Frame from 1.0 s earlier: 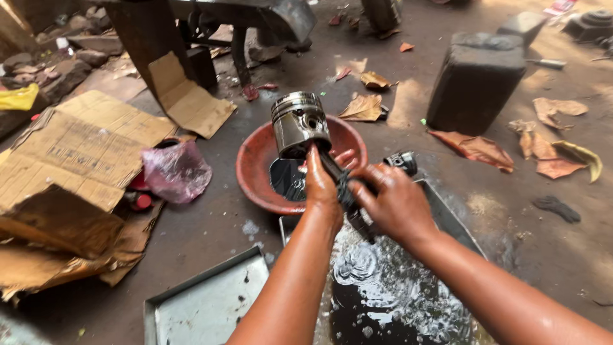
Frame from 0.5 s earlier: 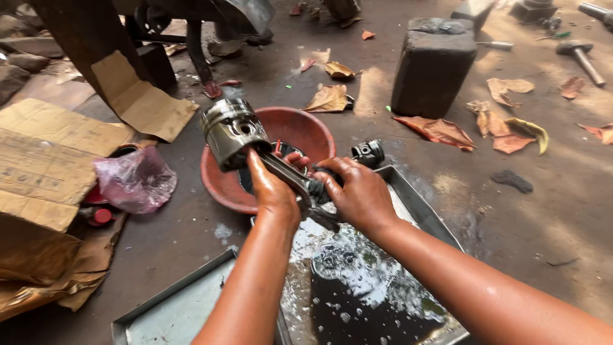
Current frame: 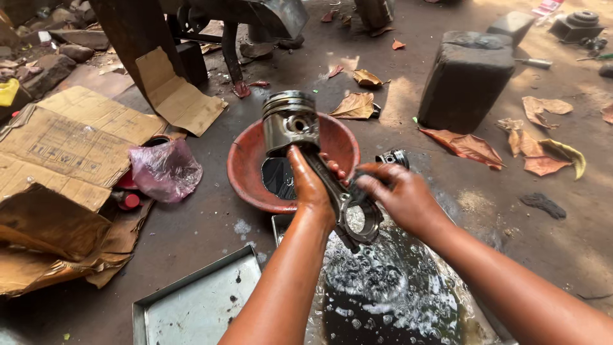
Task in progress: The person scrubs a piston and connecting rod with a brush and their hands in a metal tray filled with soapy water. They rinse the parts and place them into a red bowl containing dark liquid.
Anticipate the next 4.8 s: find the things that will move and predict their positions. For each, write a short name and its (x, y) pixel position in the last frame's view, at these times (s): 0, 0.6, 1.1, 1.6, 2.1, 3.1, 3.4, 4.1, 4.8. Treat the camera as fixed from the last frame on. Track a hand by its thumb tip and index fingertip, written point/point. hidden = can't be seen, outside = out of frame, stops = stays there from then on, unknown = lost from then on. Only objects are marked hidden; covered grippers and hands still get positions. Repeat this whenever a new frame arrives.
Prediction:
large metal piston with connecting rod: (305, 151) (324, 158) (323, 161) (325, 166) (344, 170) (339, 170) (335, 169) (331, 165) (319, 163)
dark scrubbing pad: (361, 187) (357, 196) (404, 191) (403, 170) (367, 189) (382, 190) (383, 189) (356, 177) (354, 219)
left hand: (290, 152)/(323, 158) (303, 149)/(336, 164) (300, 153)/(333, 164) (306, 155)/(334, 172) (330, 163)/(357, 166) (316, 158)/(353, 177) (317, 157)/(352, 171) (313, 160)/(347, 164) (313, 159)/(336, 165)
right hand: (360, 183)/(361, 170) (356, 201)/(356, 190) (403, 163)/(388, 173) (396, 139)/(392, 164) (353, 156)/(369, 197) (373, 150)/(382, 187) (377, 153)/(384, 188) (352, 190)/(365, 165) (353, 230)/(354, 201)

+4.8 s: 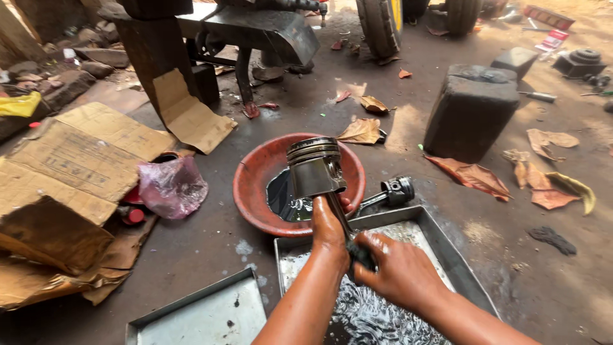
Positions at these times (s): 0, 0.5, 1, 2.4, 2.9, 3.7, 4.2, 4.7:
large metal piston with connecting rod: (328, 194) (326, 191) (329, 190) (332, 204) (344, 207) (305, 197) (292, 190) (278, 198)
dark scrubbing pad: (361, 253) (367, 259) (365, 252) (370, 236) (379, 236) (380, 260) (370, 262) (373, 265)
left hand: (321, 190)/(344, 196) (312, 188)/(340, 193) (314, 186)/(342, 195) (323, 192)/(343, 202) (344, 197)/(360, 205) (296, 182)/(320, 193) (277, 179)/(305, 186) (263, 188)/(291, 197)
right hand: (360, 265)/(362, 234) (359, 272)/(364, 250) (369, 267)/(375, 250) (373, 244)/(375, 226) (371, 243)/(377, 224) (379, 240)/(376, 238) (378, 246)/(372, 251) (366, 252)/(372, 255)

